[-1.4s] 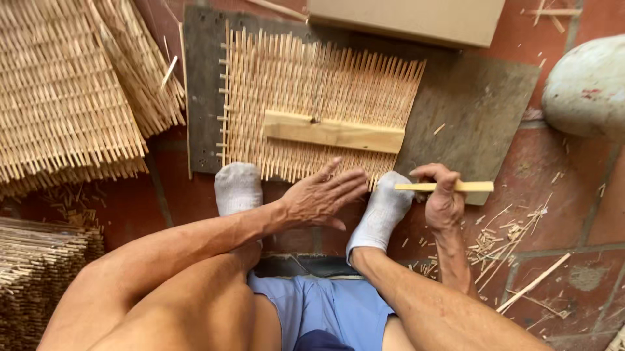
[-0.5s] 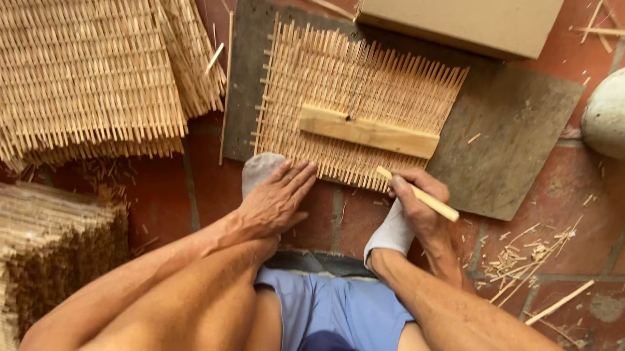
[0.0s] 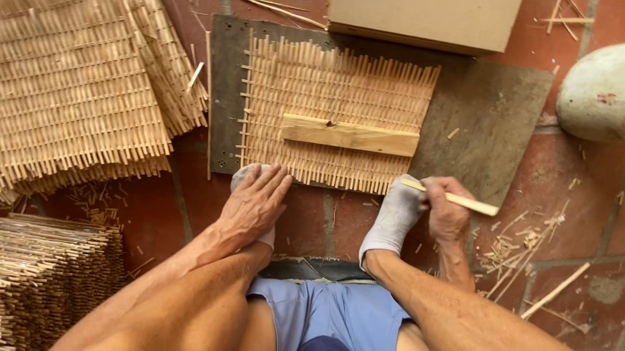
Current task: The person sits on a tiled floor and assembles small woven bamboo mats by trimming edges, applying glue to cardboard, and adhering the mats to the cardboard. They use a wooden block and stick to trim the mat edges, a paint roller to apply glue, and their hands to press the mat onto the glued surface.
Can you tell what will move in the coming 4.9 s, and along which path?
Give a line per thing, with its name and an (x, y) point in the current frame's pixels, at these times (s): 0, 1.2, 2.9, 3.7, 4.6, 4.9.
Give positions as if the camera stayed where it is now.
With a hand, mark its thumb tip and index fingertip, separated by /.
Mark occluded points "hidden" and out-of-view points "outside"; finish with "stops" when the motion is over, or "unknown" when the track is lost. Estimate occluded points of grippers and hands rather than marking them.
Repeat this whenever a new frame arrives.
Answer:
flat bamboo stick: (449, 197) (446, 212) stops
left hand: (285, 205)/(288, 174) (222, 260)/(206, 239) (265, 183)/(256, 181) (267, 182)/(259, 181) (267, 190)/(260, 186) (268, 187)/(262, 184)
right hand: (432, 180)/(428, 183) outside outside outside outside (545, 7)/outside

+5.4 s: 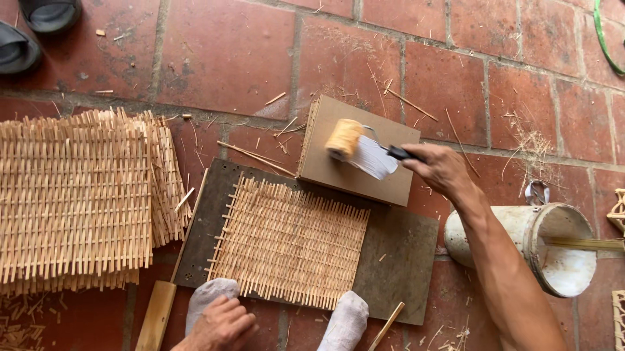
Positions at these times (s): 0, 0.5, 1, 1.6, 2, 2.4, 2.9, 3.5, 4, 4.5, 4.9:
paint roller with black handle: (375, 144) (419, 157) (428, 185) (419, 183) (359, 147) (361, 180) (403, 174) (447, 159) (361, 109) (402, 118) (388, 122)
right hand: (408, 164)/(406, 150) (446, 173)/(444, 160) (446, 209)/(446, 200) (418, 212)/(419, 220) (374, 178)/(376, 177) (384, 207)/(383, 194) (422, 193)/(425, 184) (467, 170)/(474, 163) (390, 121)/(398, 113) (428, 130)/(430, 124) (413, 137)/(419, 127)

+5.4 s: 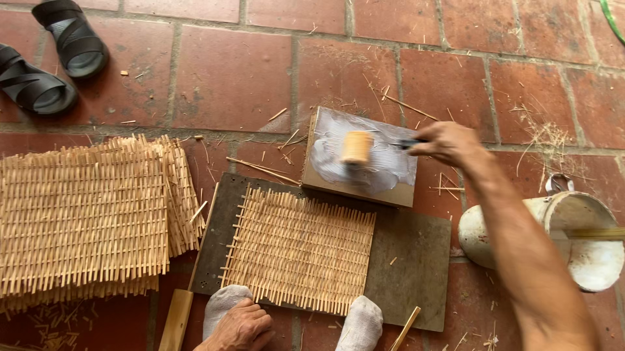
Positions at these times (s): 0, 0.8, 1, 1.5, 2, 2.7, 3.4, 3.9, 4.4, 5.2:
paint roller with black handle: (385, 144) (382, 172) (343, 168) (438, 217) (424, 184) (396, 148) (374, 141) (366, 226) (356, 114) (344, 118)
right hand: (410, 156)/(412, 147) (408, 183)/(412, 170) (371, 178)/(377, 168) (448, 249)/(451, 239) (419, 214)/(417, 217) (391, 179)/(391, 188) (370, 169)/(373, 177) (359, 260)/(362, 252) (353, 147)/(352, 154) (341, 148)/(340, 154)

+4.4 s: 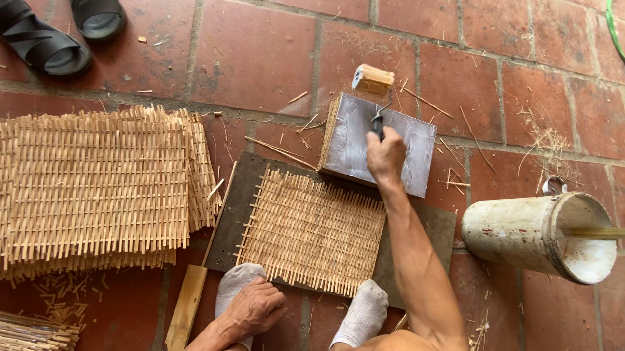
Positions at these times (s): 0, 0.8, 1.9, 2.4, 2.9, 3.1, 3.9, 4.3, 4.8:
paint roller with black handle: (380, 105) (367, 109) (473, 196) (358, 154) (479, 176) (424, 151) (481, 148) (369, 96) (534, 167)
left hand: (285, 308)/(275, 309) (285, 309)/(276, 308) (284, 312)/(277, 310) (284, 310)/(276, 309) (285, 311)/(278, 309) (284, 310)/(277, 307) (284, 313)/(277, 310) (279, 313)/(271, 312) (273, 317)/(266, 314)
right hand: (374, 138)/(372, 144) (361, 138)/(359, 144) (495, 208)/(495, 197) (385, 168)/(382, 155) (501, 186)/(503, 178) (444, 163)/(445, 154) (501, 157)/(508, 155) (396, 104)/(396, 102) (561, 188)/(564, 186)

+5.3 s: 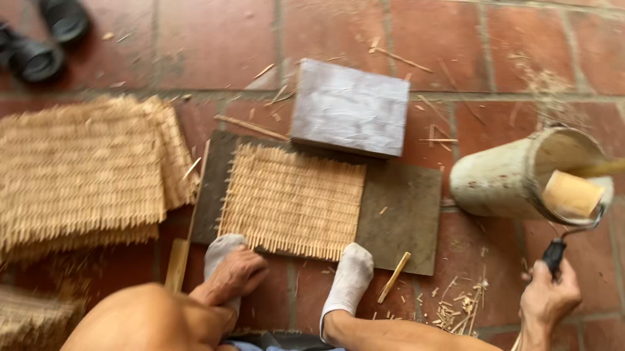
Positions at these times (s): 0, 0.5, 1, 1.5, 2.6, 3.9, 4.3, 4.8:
woven bamboo mat: (293, 202) (293, 202) (293, 202) (296, 203) (329, 115) (338, 112) (322, 135) (319, 143)
paint roller with black handle: (570, 228) (558, 253) stops
left hand: (266, 273)/(262, 270) (245, 219)/(246, 218) (229, 165)/(229, 161) (226, 187)/(228, 183) (257, 110)/(256, 100) (290, 114)/(287, 108) (270, 132)/(270, 128) (264, 141)/(264, 138)
right hand: (538, 263)/(548, 256) (483, 275)/(489, 265) (394, 194)/(393, 188) (359, 211)/(359, 204) (396, 132)/(399, 125) (398, 129)/(400, 127) (385, 156)/(386, 155) (383, 176)/(380, 173)

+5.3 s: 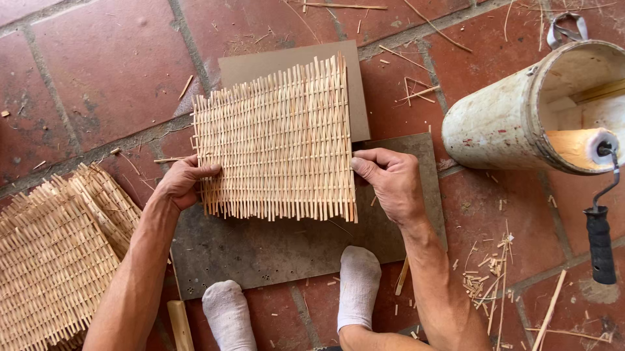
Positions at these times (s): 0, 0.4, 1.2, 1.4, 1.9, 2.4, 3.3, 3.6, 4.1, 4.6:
woven bamboo mat: (273, 146) (262, 144) (294, 198) (296, 197) (279, 187) (257, 209) (272, 166) (273, 164) (281, 166) (313, 187)
left hand: (216, 164)/(220, 159) (213, 167)/(219, 163) (237, 218)/(236, 209) (242, 219)/(240, 210) (202, 232)/(197, 218) (170, 261)/(166, 248) (218, 188)/(217, 180) (219, 187)/(217, 178) (210, 203)/(211, 196) (211, 237)/(216, 225)
right hand: (353, 160)/(350, 155) (334, 150)/(332, 153) (378, 202)/(379, 193) (376, 197)/(379, 186) (386, 189)/(389, 176) (385, 204)/(391, 187) (352, 159)/(356, 147) (353, 160)/(357, 148) (379, 172)/(382, 159) (411, 189)/(418, 177)

